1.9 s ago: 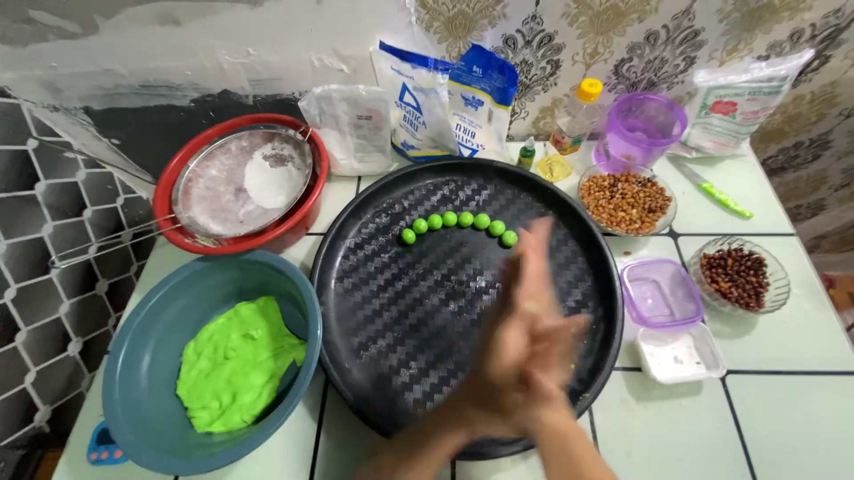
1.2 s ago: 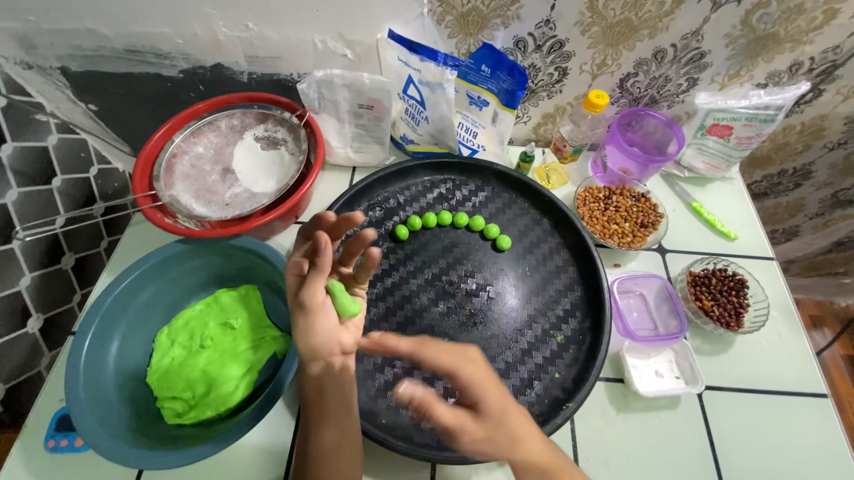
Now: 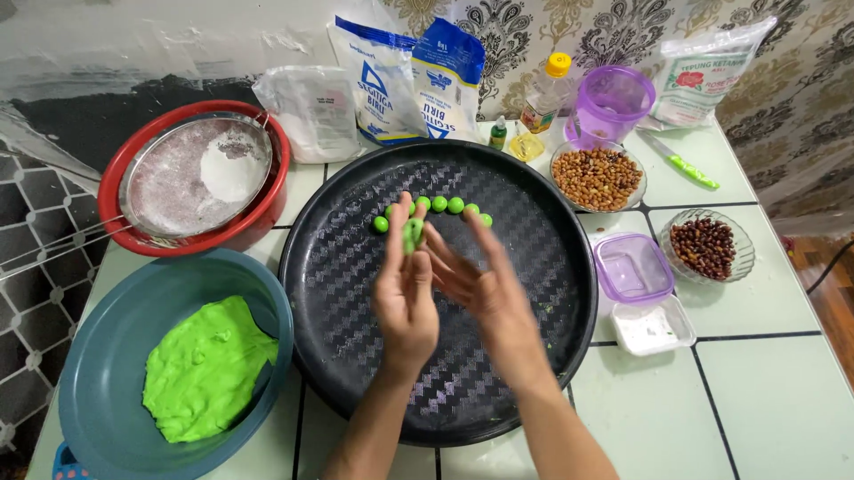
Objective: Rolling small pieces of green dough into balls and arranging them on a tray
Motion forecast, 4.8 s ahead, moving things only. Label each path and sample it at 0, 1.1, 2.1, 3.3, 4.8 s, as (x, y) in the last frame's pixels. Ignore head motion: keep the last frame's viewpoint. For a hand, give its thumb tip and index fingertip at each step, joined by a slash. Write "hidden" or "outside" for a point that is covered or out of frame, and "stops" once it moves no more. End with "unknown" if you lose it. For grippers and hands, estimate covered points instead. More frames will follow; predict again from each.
small piece of green dough: (412, 235) (460, 258) (440, 232) (445, 244) (449, 265)
left hand: (424, 257)/(402, 203) (448, 250)/(459, 235) (445, 236)/(446, 221) (440, 234)/(448, 228) (442, 275)/(456, 247)
right hand: (488, 263)/(471, 220) (473, 254)/(480, 230) (466, 239)/(449, 206) (462, 253)/(474, 195) (466, 306)/(467, 246)

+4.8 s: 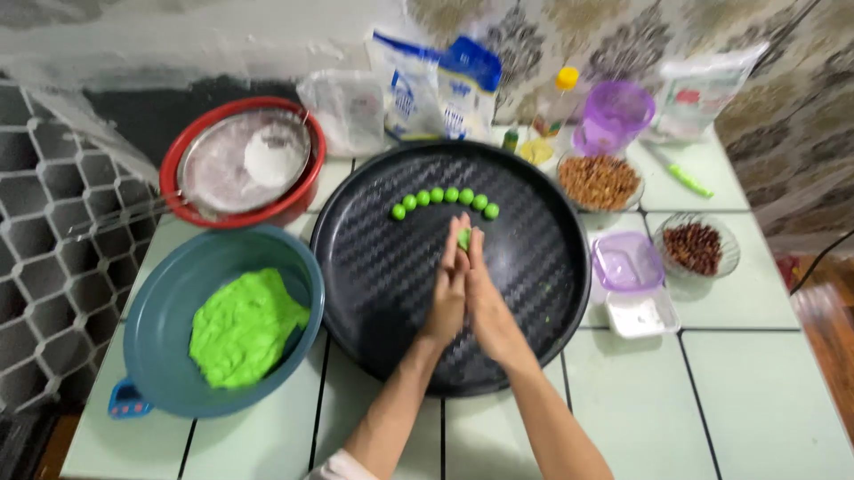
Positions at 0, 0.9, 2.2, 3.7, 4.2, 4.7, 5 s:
small piece of green dough: (463, 239) hidden hidden hidden (451, 284) (457, 278) (433, 264)
left hand: (457, 248)/(469, 228) (520, 356)/(503, 270) (493, 386)/(502, 268) (460, 326)/(464, 230) (456, 284)/(469, 279) (429, 267)/(455, 263) (437, 272)/(441, 246)
right hand: (477, 267)/(480, 222) (544, 226)/(519, 195) (505, 275)/(509, 205) (539, 260)/(535, 210) (492, 264)/(491, 231) (468, 287)/(479, 237) (481, 312)/(469, 247)

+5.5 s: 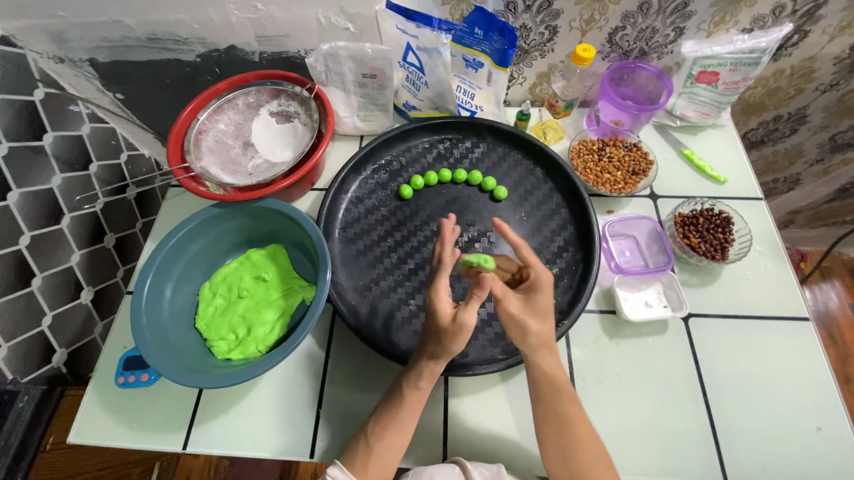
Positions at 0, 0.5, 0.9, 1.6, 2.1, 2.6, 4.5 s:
small piece of green dough: (478, 263) (462, 228) (489, 263) (441, 254) (479, 278) (451, 248) hidden
left hand: (487, 274)/(464, 223) (467, 258)/(470, 228) (453, 280)/(459, 220) (444, 263)/(451, 232) (492, 289)/(461, 237) (446, 250)/(454, 222) (513, 343)/(513, 248)
right hand: (477, 271)/(498, 219) (478, 277)/(478, 221) (477, 269)/(489, 216) (495, 303)/(469, 255) (481, 284)/(495, 225) (500, 283)/(477, 237) (565, 228)/(544, 188)

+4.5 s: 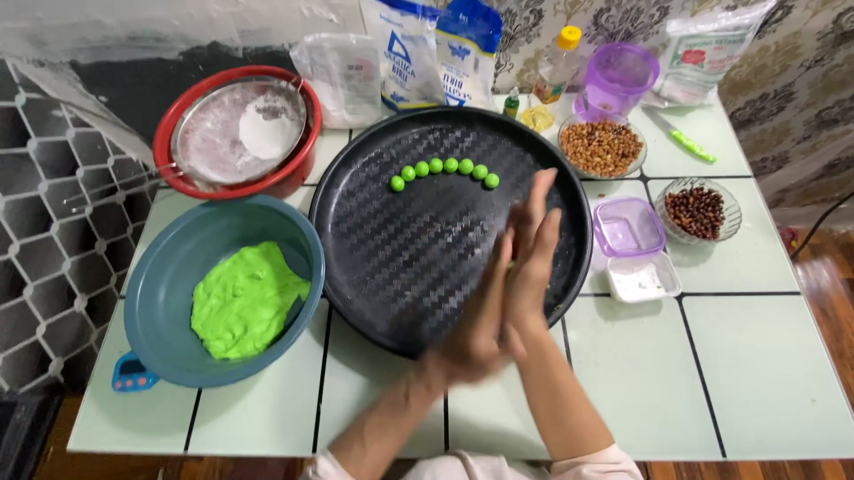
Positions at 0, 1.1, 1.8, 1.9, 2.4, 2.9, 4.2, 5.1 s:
small piece of green dough: hidden hidden (506, 286) (531, 283) (480, 257) (482, 233) hidden hidden
left hand: (504, 330)/(503, 238) (456, 266)/(452, 191) (495, 296)/(522, 267) (525, 327)/(524, 262) (471, 263)/(482, 244) (469, 244)/(479, 232) (414, 238)/(432, 192) (450, 227)/(449, 196)
right hand: (553, 216)/(531, 177) (463, 288)/(463, 239) (549, 269)/(543, 205) (596, 226)/(596, 179) (501, 245)/(491, 217) (490, 249)/(488, 220) (464, 316)/(452, 246) (461, 278)/(461, 228)

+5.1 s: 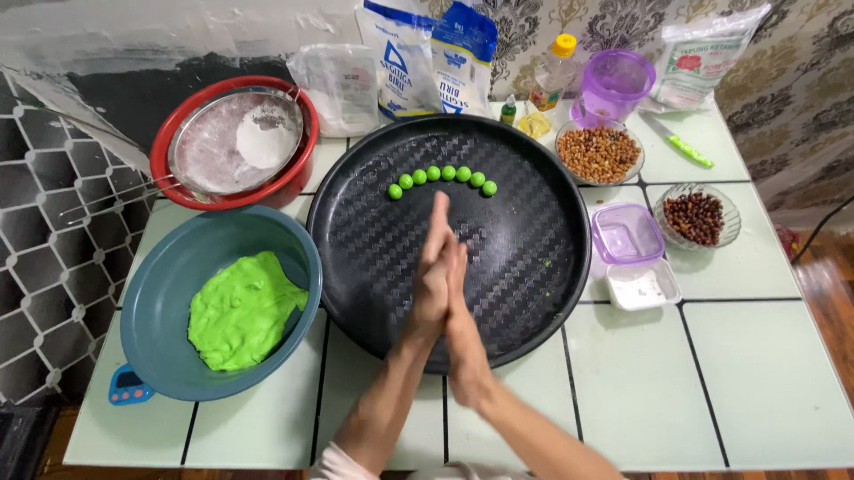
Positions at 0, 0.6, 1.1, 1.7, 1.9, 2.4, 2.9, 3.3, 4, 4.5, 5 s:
small piece of green dough: hidden hidden hidden (485, 290) (499, 277) (503, 250) (503, 239) (522, 253) (449, 241) (459, 244) (470, 247)
left hand: (448, 240)/(448, 208) (471, 287)/(465, 235) (468, 303)/(481, 231) (474, 314)/(485, 237) (503, 327)/(495, 240) (515, 291)/(495, 215) (509, 249)/(503, 201) (530, 272)/(529, 236) (442, 237)/(430, 213) (427, 227)/(445, 219) (455, 261)/(458, 225)
right hand: (459, 293)/(459, 241) (518, 260)/(514, 217) (520, 301)/(491, 249) (551, 270)/(529, 225) (549, 210)/(545, 165) (554, 177)/(545, 149) (556, 185)/(544, 157) (565, 179)/(551, 158) (452, 247)/(440, 215) (452, 250)/(453, 213) (466, 249)/(465, 223)

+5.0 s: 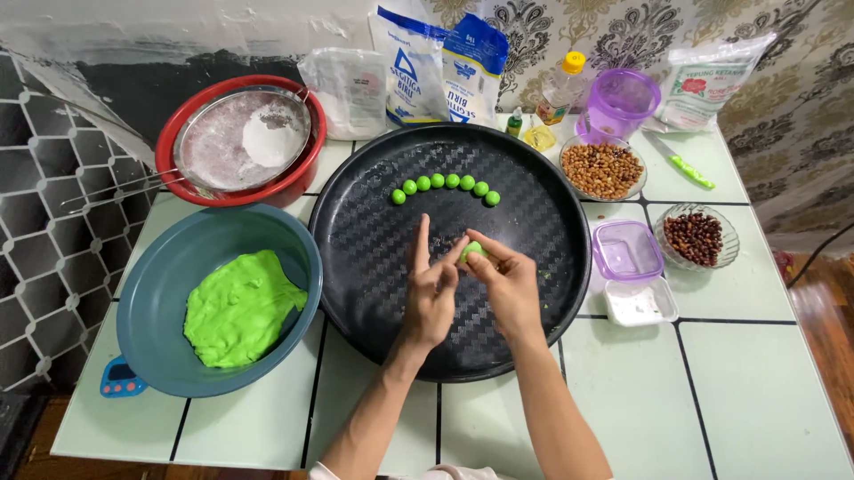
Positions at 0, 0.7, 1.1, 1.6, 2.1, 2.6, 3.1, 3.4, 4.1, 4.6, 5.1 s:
small piece of green dough: (471, 253) (453, 231) (467, 240) (477, 252) (445, 253) (401, 247) hidden hidden hidden (472, 274) (464, 254)
left hand: (456, 268)/(460, 231) (438, 249)/(448, 224) (467, 256)/(467, 228) (444, 266)/(474, 241) (430, 270)/(438, 209) (395, 217)/(392, 178) (416, 249)/(434, 196) (446, 290)/(492, 248) (455, 256)/(468, 193) (469, 273)/(483, 264) (459, 260)/(477, 245)
right hand: (467, 255)/(467, 229) (461, 264)/(459, 223) (486, 263)/(477, 220) (561, 247)/(500, 211) (478, 305)/(451, 238) (429, 339)/(419, 280) (448, 256)/(451, 209) (453, 251)/(501, 185) (505, 253)/(477, 215) (551, 220)/(544, 192) (475, 265)/(469, 230)

